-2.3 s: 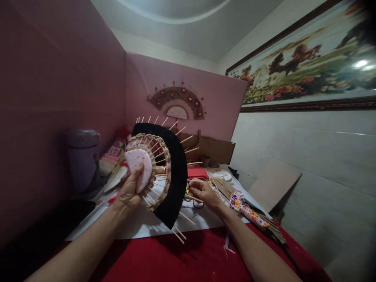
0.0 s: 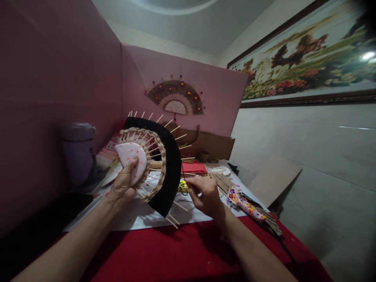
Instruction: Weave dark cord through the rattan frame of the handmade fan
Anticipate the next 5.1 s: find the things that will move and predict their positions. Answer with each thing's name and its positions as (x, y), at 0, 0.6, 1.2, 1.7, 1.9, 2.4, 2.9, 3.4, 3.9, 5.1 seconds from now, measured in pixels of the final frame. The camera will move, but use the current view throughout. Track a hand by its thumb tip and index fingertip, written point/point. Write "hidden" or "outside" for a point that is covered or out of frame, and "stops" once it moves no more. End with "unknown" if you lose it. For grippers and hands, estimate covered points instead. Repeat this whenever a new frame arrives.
handmade rattan fan with black band: (149, 156) (147, 157) (139, 151) (136, 153) (137, 153) (136, 152) (136, 152) (136, 151) hidden (139, 152)
dark cord: (184, 182) (183, 182) (179, 186) (179, 186) (177, 186) (170, 191) (181, 188) (181, 189) (169, 191) (178, 189)
left hand: (141, 161)/(142, 158) (139, 160)/(143, 158) (135, 159)/(136, 156) (127, 157)/(134, 155) (128, 157)/(133, 153) unknown
right hand: (189, 188)/(183, 184) (185, 184)/(180, 182) (184, 191)/(179, 191) (186, 192)/(180, 190) (185, 193)/(178, 194) (183, 196)/(177, 196) (189, 193)/(186, 197) (190, 194)/(187, 198) (184, 201)/(177, 198) (190, 187)/(188, 185)

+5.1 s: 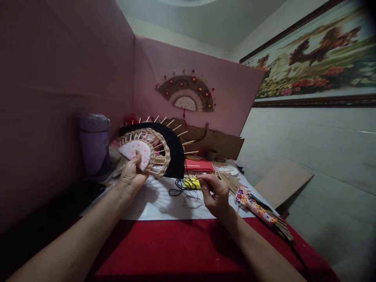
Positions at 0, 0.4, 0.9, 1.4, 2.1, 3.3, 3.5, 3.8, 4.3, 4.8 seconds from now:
handmade rattan fan with black band: (150, 146) (154, 147) (160, 147) (155, 144) (156, 144) (164, 156) (170, 159) (171, 159) (172, 161) (173, 163)
dark cord: (188, 184) (189, 187) (187, 191) (188, 187) (187, 186) (208, 187) (206, 187) (206, 187) (208, 188) (207, 182)
left hand: (142, 152)/(141, 148) (144, 153)/(144, 148) (155, 156)/(156, 153) (153, 154)/(154, 153) (155, 157)/(156, 151) (157, 161)/(158, 154) (159, 162)/(162, 157) (161, 163)/(163, 158) (162, 164)/(165, 161) (162, 165)/(166, 162)
right hand: (201, 183)/(198, 181) (198, 183)/(196, 183) (198, 184)/(197, 184) (197, 178)/(197, 185) (197, 178)/(194, 180) (212, 167)/(211, 171) (207, 170)/(205, 175) (206, 169)/(204, 174) (210, 166)/(207, 170) (213, 165)/(213, 169)

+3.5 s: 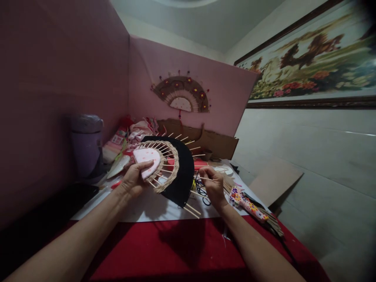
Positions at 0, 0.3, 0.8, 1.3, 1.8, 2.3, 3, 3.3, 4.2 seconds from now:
handmade rattan fan with black band: (164, 160) (166, 160) (167, 162) (168, 164) (167, 166) (169, 164) (170, 167) (171, 168) (168, 169)
dark cord: (201, 187) (201, 187) (202, 188) (202, 182) (203, 184) (203, 186) (205, 184) (206, 185) (208, 182)
left hand: (154, 163)/(156, 158) (156, 164)/(158, 159) (157, 165)/(160, 162) (157, 166)/(160, 163) (155, 166)/(158, 166) (156, 166)/(159, 163) stops
right hand: (201, 170)/(200, 176) (200, 169)/(198, 175) (205, 167)/(202, 171) (208, 166)/(207, 169) (208, 164)/(208, 169) (200, 170)/(198, 172) (214, 163)/(213, 164) stops

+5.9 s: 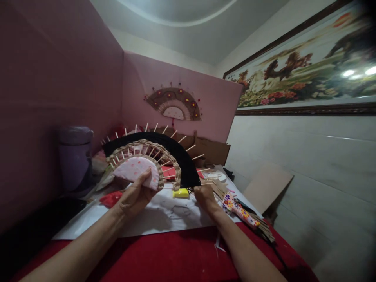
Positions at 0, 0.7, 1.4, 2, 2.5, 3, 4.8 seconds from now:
handmade rattan fan with black band: (147, 157) (137, 154) (137, 154) (136, 154) (136, 154) (137, 154) (176, 163)
left hand: (152, 172)/(153, 170) (145, 169)/(145, 166) (145, 170)/(144, 165) (144, 169)/(143, 166) (145, 169)/(144, 166) (146, 170)/(143, 166) (190, 196)/(190, 194)
right hand: (192, 183)/(188, 185) (194, 181)/(191, 184) (199, 183)/(193, 179) (198, 185)/(192, 177) (196, 184)/(192, 175) (194, 185)/(191, 180) (192, 175)/(184, 179)

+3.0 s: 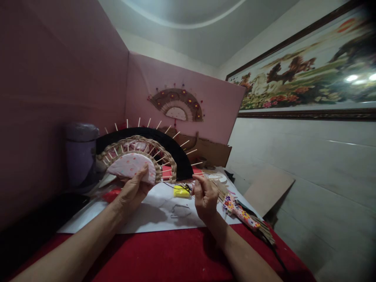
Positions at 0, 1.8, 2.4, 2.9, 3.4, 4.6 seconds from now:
handmade rattan fan with black band: (140, 152) (178, 163) (173, 194) (171, 194) (184, 187) (191, 179)
dark cord: (186, 187) hidden hidden hidden hidden (161, 167)
left hand: (148, 168)/(145, 164) (191, 195)/(191, 193) unknown
right hand: (196, 184)/(193, 179) (193, 175)/(186, 179) (194, 181)/(187, 182) (194, 181)/(187, 183) (204, 174)/(199, 175) (210, 172)/(205, 172)

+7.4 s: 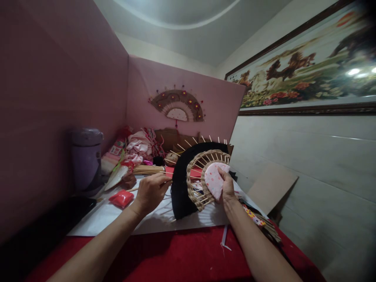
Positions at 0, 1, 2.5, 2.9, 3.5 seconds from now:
handmade rattan fan with black band: (199, 172) (208, 167) (213, 165) stops
dark cord: (165, 173) (175, 196) (172, 199) stops
right hand: (217, 170)/(215, 169) (225, 171)/(221, 169) (230, 170)/(226, 167) stops

